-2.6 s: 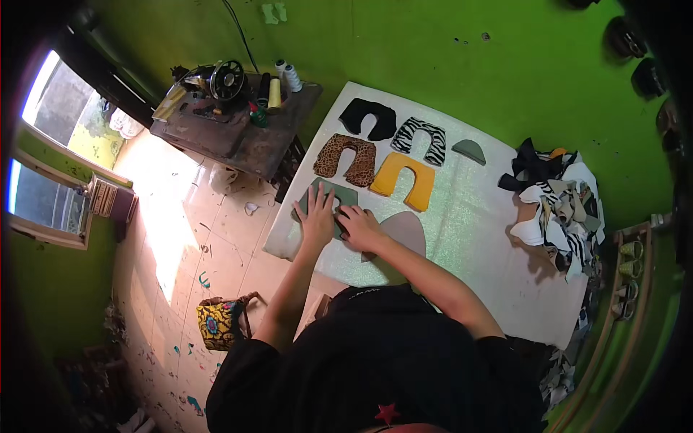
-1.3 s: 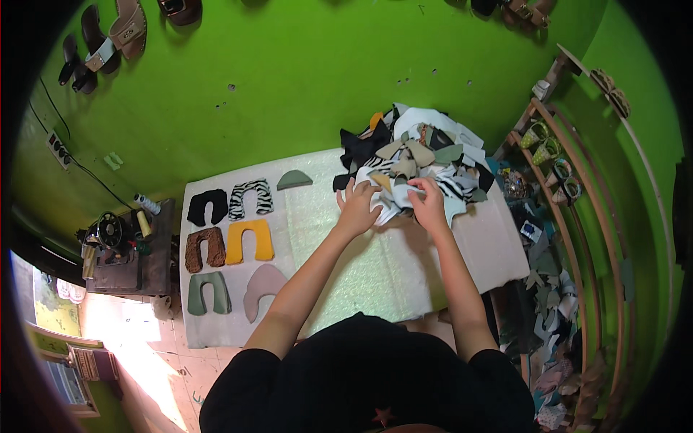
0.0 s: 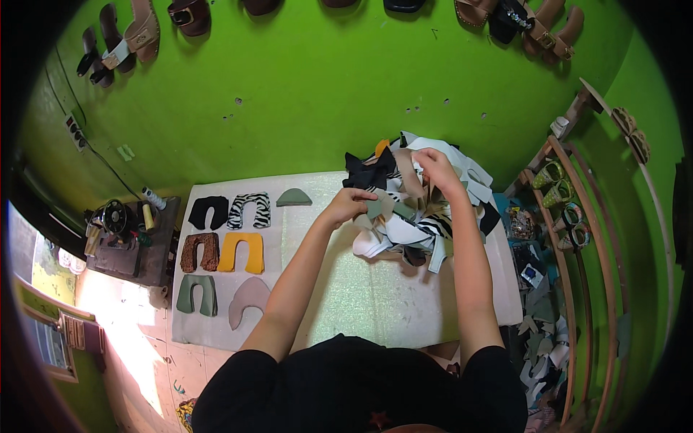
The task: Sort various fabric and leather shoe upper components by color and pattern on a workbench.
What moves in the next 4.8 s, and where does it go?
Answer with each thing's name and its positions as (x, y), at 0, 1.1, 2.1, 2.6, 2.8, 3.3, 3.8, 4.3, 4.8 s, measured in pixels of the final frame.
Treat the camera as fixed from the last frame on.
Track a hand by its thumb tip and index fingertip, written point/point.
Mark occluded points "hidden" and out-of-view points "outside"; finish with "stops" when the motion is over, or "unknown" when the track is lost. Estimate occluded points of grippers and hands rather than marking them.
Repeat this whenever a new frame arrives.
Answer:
green U-shaped shoe upper piece: (379, 206) (331, 213) (351, 207) (315, 239) (304, 248) (299, 252) (316, 245) (321, 258) (326, 241)
green U-shaped piece with beige backing: (407, 172) (343, 272) (361, 238) (362, 242) (353, 240) (365, 234) (345, 255) (353, 283) (331, 267)
left hand: (368, 209)/(375, 199) (346, 231)/(311, 193) (315, 224)/(303, 202) (325, 222)/(325, 222) (312, 217)/(316, 222) (308, 225)/(306, 230) (309, 220)/(321, 223) (331, 238)/(332, 227) (331, 245)/(328, 230)
right hand: (413, 158)/(415, 158) (348, 235)/(352, 233) (372, 219)/(374, 217) (380, 218)/(383, 213) (387, 216)/(391, 214) (371, 236)/(383, 237) (365, 225)/(371, 229) (334, 257)/(335, 242) (341, 250)/(347, 237)

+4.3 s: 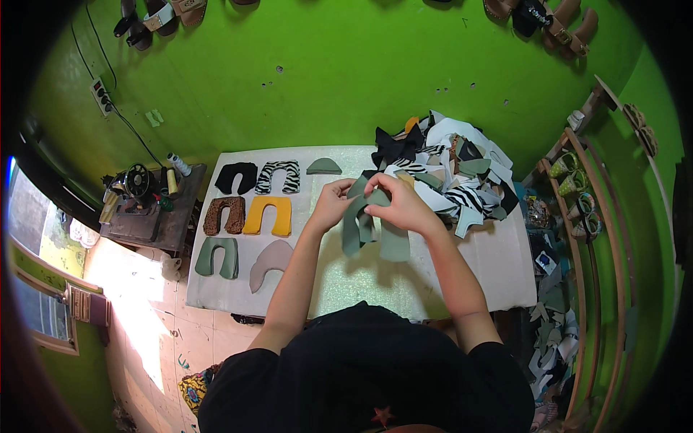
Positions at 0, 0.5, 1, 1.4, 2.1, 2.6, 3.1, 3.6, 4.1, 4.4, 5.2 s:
green U-shaped shoe upper piece: (353, 216) (360, 199) (349, 194) (348, 196) (361, 217) (360, 214) (362, 207) (349, 206) (337, 220) (323, 224) (268, 210)
green U-shaped piece with beige backing: (390, 231) (367, 219) (371, 219) (368, 223) (363, 225) (358, 223) (368, 209) (354, 207) (341, 219) (328, 227) (273, 211)
left hand: (365, 196)/(366, 187) (365, 203)/(362, 189) (350, 196)/(359, 177) (350, 203)/(361, 176) (357, 202)/(372, 193) (366, 209)/(377, 199) (362, 207)/(363, 211) (344, 203)/(351, 203) (327, 230)/(337, 216) (316, 225)/(315, 236) (252, 205)/(253, 218)
right hand: (370, 211)/(371, 196) (376, 205)/(382, 194) (387, 201)/(378, 200) (373, 219)/(373, 213) (367, 205)/(375, 198) (369, 209)/(375, 203) (383, 223)/(388, 223) (369, 217)/(367, 216) (351, 216)/(354, 211) (329, 229)/(336, 224) (303, 236)/(292, 230)

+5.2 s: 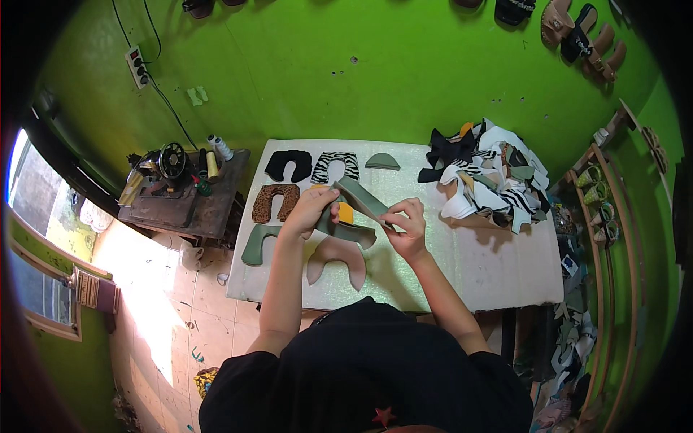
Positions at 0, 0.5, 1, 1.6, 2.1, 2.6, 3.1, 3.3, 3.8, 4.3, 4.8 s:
green U-shaped shoe upper piece: (355, 197) (335, 198) (336, 203) (334, 199) (328, 200) (331, 212) (298, 217) (275, 225) (269, 235) stops
green U-shaped piece with beige backing: (361, 198) (339, 202) (339, 206) (336, 202) (331, 203) (333, 214) (301, 218) (279, 224) (272, 235) stops
left hand: (337, 190)/(338, 204) (319, 187)/(320, 200) (322, 193)/(321, 204) (322, 192)/(328, 198) (314, 192)/(319, 196) (322, 208)/(323, 210) (278, 236)/(283, 232) (264, 240)/(265, 234) (253, 244)/(252, 240) (256, 246)/(253, 240) (272, 251)/(267, 231)
right hand: (388, 225)/(382, 218) (350, 226)/(355, 207) (347, 217)/(353, 217) (347, 217)/(345, 218) (346, 224)/(346, 220) (343, 224)/(345, 212) (307, 216)/(316, 214) (294, 224)/(303, 222) (285, 251)/(286, 239) (289, 262)/(291, 244) (285, 259)/(282, 232)

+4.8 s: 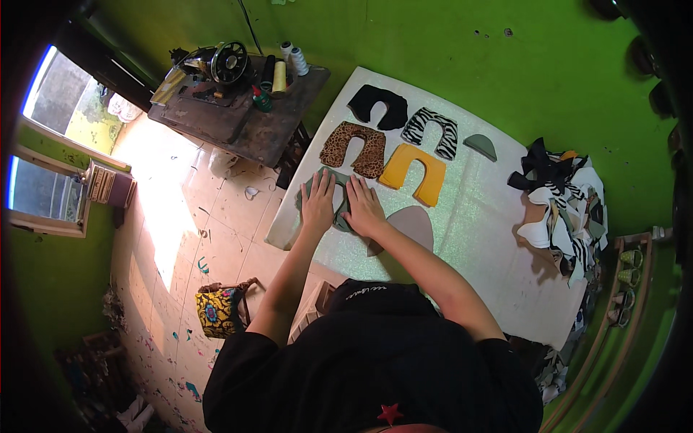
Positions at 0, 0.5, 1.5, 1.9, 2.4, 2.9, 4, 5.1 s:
green leather piece: hidden hidden hidden (568, 221) (568, 221) (568, 221) (573, 230) (585, 231)
left hand: (331, 200)/(333, 175) (322, 198)/(334, 176) (454, 216)/(469, 209) (521, 247)/(532, 238) (557, 245)/(571, 235) (551, 248)/(557, 243) (565, 220)/(568, 218) (567, 231)/(569, 219)
right hand: (345, 214)/(351, 182) (344, 217)/(350, 184) (460, 249)/(464, 238) (538, 268)/(544, 262) (586, 236)/(595, 229) (589, 222)/(591, 221) (585, 211)/(590, 209) (622, 212)/(622, 208)

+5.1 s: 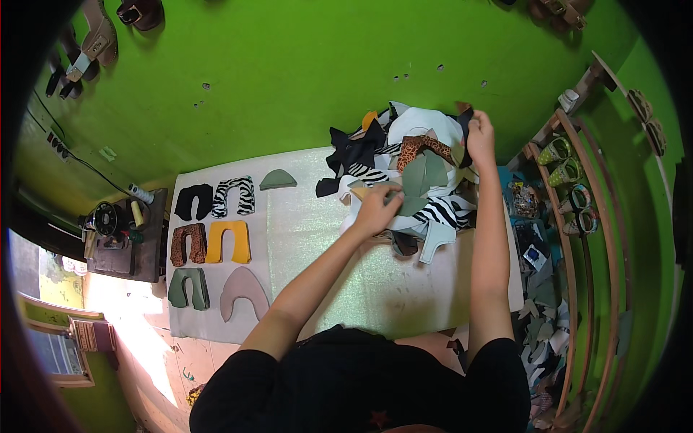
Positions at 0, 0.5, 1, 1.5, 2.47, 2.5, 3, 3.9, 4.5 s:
leopard-print piece with brown backing: (418, 146) (408, 144) (396, 120) (344, 163) (306, 257) (306, 258) (297, 252) (276, 240) (258, 250)
leopard-print piece with brown backing: (465, 117) (439, 141) (473, 144) (383, 220) (324, 271) (326, 270) (327, 246) (284, 237) (266, 247)
left hand: (399, 199)/(396, 185) (407, 156)/(394, 156) (402, 120)/(400, 116) (345, 155)/(348, 149) (301, 253)/(325, 228) (300, 253)/(324, 229) (312, 264)/(286, 241) (263, 247)/(261, 236) (243, 250)/(257, 250)
right hand: (469, 121)/(469, 115) (449, 138)/(442, 144) (469, 136)/(465, 135) (390, 204)/(389, 208) (340, 227)/(334, 235) (338, 229)/(333, 237) (328, 231)/(341, 238) (311, 230)/(311, 227) (292, 238)/(295, 233)

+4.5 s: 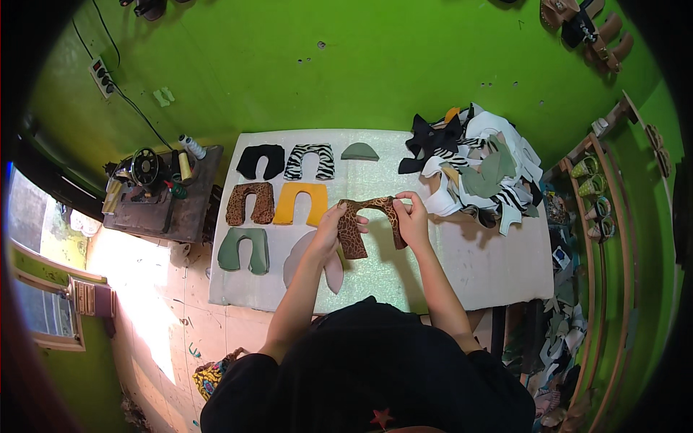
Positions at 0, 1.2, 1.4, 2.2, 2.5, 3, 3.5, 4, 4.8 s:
leopard-print piece with brown backing: (366, 206) (248, 195) stops
leopard-print piece with brown backing: (372, 205) (252, 195) stops
left hand: (344, 205)/(356, 208) (236, 201)/(235, 196) (238, 198)/(234, 189) (252, 215)/(251, 194) (259, 208)/(258, 192) (342, 214)/(350, 205) (427, 226)/(432, 216) (461, 205)/(464, 195) (476, 176)/(466, 175)
right hand: (395, 201)/(396, 197) (269, 197)/(274, 192) (272, 197)/(275, 190) (267, 216)/(264, 194) (282, 219)/(283, 195) (385, 224)/(394, 212) (473, 217)/(482, 208) (486, 187)/(490, 176) (510, 193)/(512, 186)

